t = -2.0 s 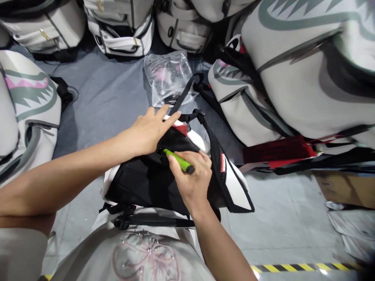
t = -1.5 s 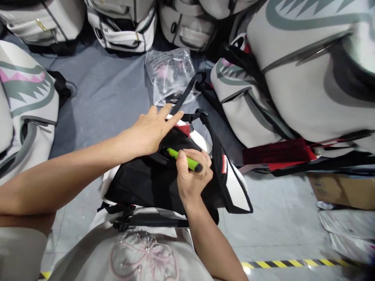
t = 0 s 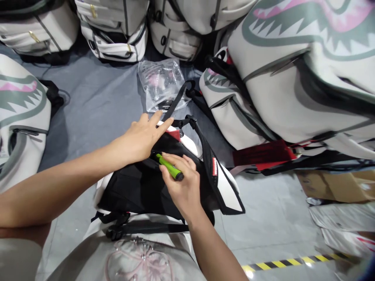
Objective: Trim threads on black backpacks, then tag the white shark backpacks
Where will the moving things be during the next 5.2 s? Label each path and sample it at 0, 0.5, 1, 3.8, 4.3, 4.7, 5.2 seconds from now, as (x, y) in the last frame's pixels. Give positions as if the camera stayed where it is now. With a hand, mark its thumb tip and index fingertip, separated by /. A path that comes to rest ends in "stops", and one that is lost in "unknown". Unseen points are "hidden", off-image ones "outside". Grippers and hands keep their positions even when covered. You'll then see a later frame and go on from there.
white shark backpack with black back: (159, 180) (158, 178) (159, 180) hidden (151, 187) (164, 191) (164, 189)
green pen-shaped tool: (169, 166) (166, 166) (172, 166) hidden hidden (187, 168) (163, 171)

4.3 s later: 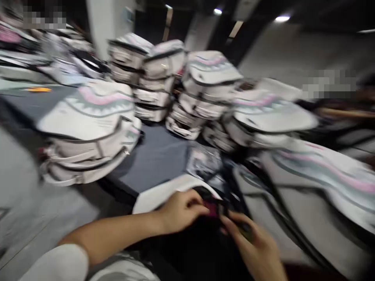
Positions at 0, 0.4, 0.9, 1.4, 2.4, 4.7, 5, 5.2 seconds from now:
white shark backpack with black back: (187, 230) (197, 247) (197, 244) (206, 249) (198, 259) outside stops
white shark backpack with black back: (88, 121) (88, 121) (88, 121) hidden hidden hidden (163, 192) (161, 193)
green pen-shaped tool: hidden (226, 230) (201, 223) (192, 201) outside (234, 219) (191, 204) (175, 197)
left hand: (211, 213)/(207, 210) (188, 208)/(186, 185) (186, 212)/(188, 184) (183, 208)/(185, 182) (183, 214)/(182, 196) unknown

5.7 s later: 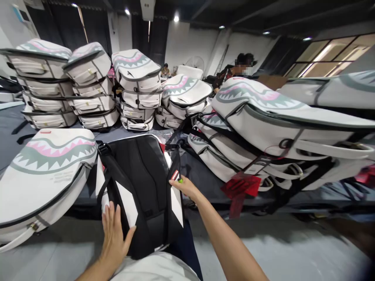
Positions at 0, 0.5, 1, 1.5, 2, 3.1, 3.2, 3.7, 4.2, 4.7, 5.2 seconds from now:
white shark backpack with black back: (141, 195) (150, 183) (156, 188) (162, 182) (156, 177) (155, 172) (156, 173) (157, 168) (158, 165) (158, 165) (156, 167)
green pen-shaped tool: (180, 181) (203, 188) (203, 198) (207, 186) (206, 187) (203, 182) (204, 181) (206, 180) (204, 178) (206, 179) (203, 182)
left hand: (132, 219)/(122, 203) (182, 175)/(176, 168) (158, 165)/(151, 160) (184, 185)/(184, 177) (184, 185)/(183, 179) stops
right hand: (169, 179)/(173, 177) (189, 190)/(194, 191) (192, 194)/(195, 191) (219, 180)/(200, 177) (198, 179)/(198, 182) (194, 174)/(193, 180) (195, 175)/(194, 181) (195, 173)/(194, 180) (195, 172)/(194, 180) (194, 174)/(194, 179) (193, 175)/(194, 179)

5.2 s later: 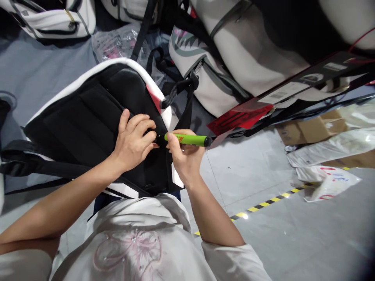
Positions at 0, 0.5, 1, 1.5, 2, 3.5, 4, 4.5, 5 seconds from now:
white shark backpack with black back: (103, 131) (110, 143) (111, 145) (109, 146) (111, 146) (112, 187) (111, 191) (138, 172) (142, 182)
green pen-shaped tool: (187, 140) (188, 139) (181, 150) (178, 147) (182, 147) hidden hidden (175, 165) (183, 164)
left hand: (158, 141)/(154, 138) (155, 140)/(153, 137) (156, 140)/(154, 136) (155, 140)/(154, 135) (156, 140)/(153, 135) (160, 205)/(142, 176) (116, 138)/(148, 110) (144, 123)/(170, 76) (148, 137)/(176, 86)
right hand: (171, 132)/(171, 135) (169, 133)/(169, 134) (169, 145)/(166, 138) (166, 143)/(165, 136) (166, 143)/(165, 137) unknown

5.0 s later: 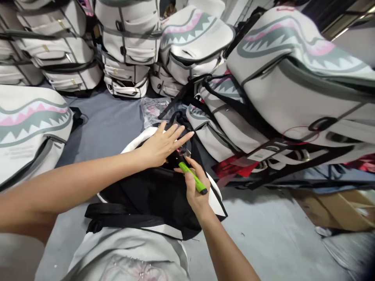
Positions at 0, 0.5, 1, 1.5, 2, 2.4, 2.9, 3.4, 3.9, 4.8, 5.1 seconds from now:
white shark backpack with black back: (158, 187) (158, 178) (160, 177) (158, 169) (159, 183) (161, 178) (162, 176) (161, 175) (158, 173) stops
green pen-shaped tool: (191, 176) (184, 163) (183, 148) (183, 136) (189, 143) (187, 143) (189, 144) (186, 158) stops
left hand: (169, 158)/(193, 132) (171, 151)/(187, 126) (171, 145)/(189, 128) (172, 137)/(181, 126) (169, 153)/(187, 129) (169, 155)/(190, 131) (172, 152)/(189, 128) (174, 149)/(186, 128) stops
right hand: (186, 171)/(185, 159) (178, 165)/(174, 161) unknown

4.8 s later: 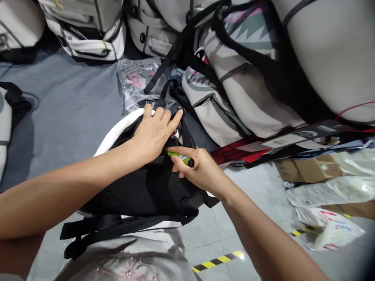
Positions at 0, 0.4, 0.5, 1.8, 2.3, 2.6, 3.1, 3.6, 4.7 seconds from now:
white shark backpack with black back: (144, 178) (143, 178) (142, 178) (152, 182) (145, 177) (145, 177) (146, 177) (146, 178) (154, 186)
green pen-shaped tool: (180, 158) (181, 159) (179, 159) (176, 157) (181, 159) (182, 158) (184, 156) (186, 156) (172, 161)
left hand: (166, 138)/(182, 111) (166, 137)/(181, 110) (166, 138)/(183, 111) (175, 141)/(198, 106) (164, 136)/(179, 108) (165, 135)/(179, 108) (165, 136)/(182, 107) (163, 136)/(179, 108) (140, 151)/(166, 104)

